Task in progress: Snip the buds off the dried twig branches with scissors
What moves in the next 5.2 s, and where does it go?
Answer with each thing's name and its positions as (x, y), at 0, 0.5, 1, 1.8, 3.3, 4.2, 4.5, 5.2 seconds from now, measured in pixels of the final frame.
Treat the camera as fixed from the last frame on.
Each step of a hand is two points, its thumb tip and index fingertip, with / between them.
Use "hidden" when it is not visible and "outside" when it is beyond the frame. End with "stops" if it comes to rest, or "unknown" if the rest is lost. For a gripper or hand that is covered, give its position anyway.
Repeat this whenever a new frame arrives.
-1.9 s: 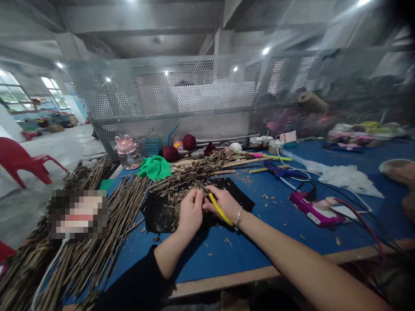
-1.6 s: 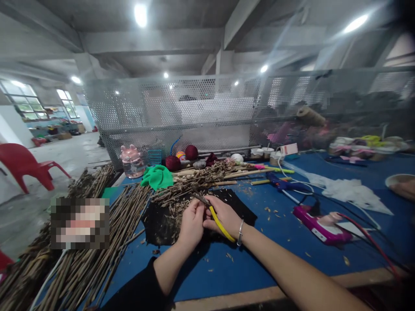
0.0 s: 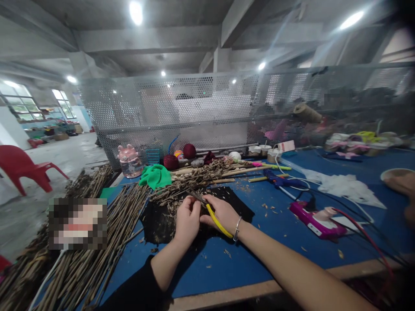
yellow-handled scissors: (211, 212) (210, 212) (211, 211) (210, 211) (234, 186) (227, 193) (221, 202) (216, 208)
short dried twig: (195, 200) (193, 199) (195, 199) (196, 199) (185, 169) hidden hidden hidden
dried twig with buds: hidden hidden hidden hidden hidden (197, 194) (212, 218) (210, 223)
left hand: (199, 201)/(202, 202) (197, 200)/(200, 203) (196, 199)/(198, 207) (197, 199)/(201, 204) (182, 176)/(184, 170) (196, 183)/(193, 185) (215, 206)/(209, 201) (206, 202)/(205, 214)
right hand: (199, 219)/(201, 201) (197, 220)/(200, 200) (198, 218)/(202, 205) (197, 220)/(200, 203) (226, 181)/(224, 184) (215, 192)/(216, 187) (210, 205)/(210, 199) (206, 212)/(208, 206)

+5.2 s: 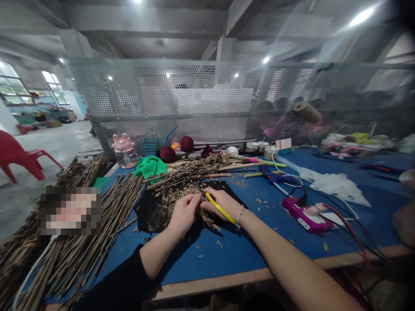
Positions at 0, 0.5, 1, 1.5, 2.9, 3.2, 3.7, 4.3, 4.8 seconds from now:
dried twig with buds: (206, 215) (202, 217) (204, 216) (203, 215) (202, 205) (201, 205) (198, 206) (202, 201) (202, 198)
left hand: (202, 194)/(201, 206) (198, 191)/(196, 198) (201, 193)/(200, 198) (201, 193)/(199, 199) (202, 195)/(198, 200) (202, 196)/(199, 201) (199, 193)/(197, 197) (203, 197)/(201, 201) (201, 195)/(200, 199)
right hand: (202, 204)/(204, 198) (199, 209)/(200, 198) (197, 212)/(197, 192) (197, 209)/(199, 200) (197, 208)/(200, 193) (195, 208)/(198, 193) (196, 208)/(199, 196) (196, 207)/(199, 191) (196, 206)/(200, 197)

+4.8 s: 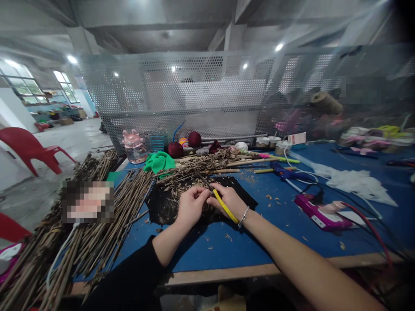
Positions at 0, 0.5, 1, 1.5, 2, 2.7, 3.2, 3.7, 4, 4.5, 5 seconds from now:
dried twig with buds: (210, 194) (209, 194) (209, 193) (209, 193) (208, 192) (205, 190) (208, 192) (207, 191) (205, 189) stops
right hand: (205, 200)/(209, 192) (204, 204)/(205, 188) (205, 199)/(208, 189) (204, 202)/(207, 189) (205, 205)/(207, 185) (205, 206)/(207, 187) (207, 198)/(210, 183) (207, 195)/(210, 188) stops

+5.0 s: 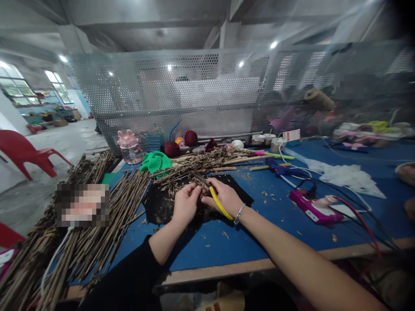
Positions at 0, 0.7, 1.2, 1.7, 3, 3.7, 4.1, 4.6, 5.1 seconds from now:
yellow-handled scissors: (213, 194) (216, 194) (213, 196) (213, 195) (257, 192) (261, 193) stops
maroon cloth: (211, 145) (211, 145) (211, 145) (211, 145) (211, 145) (211, 144) (212, 146) (218, 121) (238, 119)
left hand: (201, 187)/(205, 189) (201, 185)/(200, 189) (202, 185)/(200, 190) (196, 184)/(198, 184) (206, 181)/(201, 186) (193, 173)/(191, 163) (195, 174)/(192, 163) (195, 157)/(190, 149) (233, 109)/(232, 117)
right hand: (202, 199)/(205, 185) (203, 194)/(207, 190) (201, 199)/(204, 190) (202, 200)/(205, 185) (252, 192)/(256, 185) (215, 146)/(219, 150) (211, 132)/(212, 134) (221, 73)/(226, 84) outside

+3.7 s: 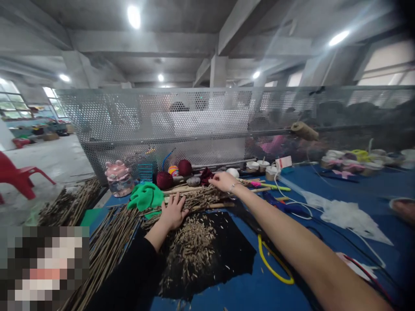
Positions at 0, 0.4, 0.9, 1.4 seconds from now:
maroon cloth: (206, 176) (207, 175) (212, 158) (234, 168)
left hand: (187, 210)/(185, 197) (189, 212)/(186, 198) (189, 196)/(183, 184) (228, 165)/(227, 170)
right hand: (210, 181)/(215, 185) (205, 162)/(207, 164) (214, 118)/(220, 128) (260, 44)/(273, 72)

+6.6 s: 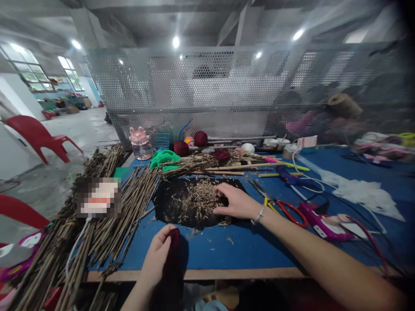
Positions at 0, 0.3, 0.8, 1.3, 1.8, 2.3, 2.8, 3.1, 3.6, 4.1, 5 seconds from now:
maroon cloth: (172, 257) (196, 256) (201, 254) (199, 256) (199, 256) (199, 252) (198, 254) (190, 255) (168, 252) (177, 172) (186, 175)
black cloth with snipped buds: (198, 202) (198, 202) (198, 202) (198, 202) (198, 202) (198, 202) (198, 202) (202, 201) (209, 214) stops
left hand: (179, 229)/(178, 237) (199, 232)/(207, 229) (201, 236)/(207, 243) (200, 235)/(205, 242) (199, 235)/(204, 242) (198, 231)/(206, 235) (197, 234)/(206, 235) (189, 225)/(194, 223) (159, 215)/(162, 209) (168, 125)/(167, 123) (184, 183)/(180, 194)
right hand: (214, 213)/(212, 194) (221, 212)/(221, 215) (196, 188)/(195, 183) (221, 174)/(219, 174) (225, 173)/(225, 175) (198, 211)/(203, 180) (202, 195)/(202, 180) (224, 221)/(225, 218) (237, 234)/(242, 233) (182, 159)/(182, 159) (220, 199)/(220, 187)

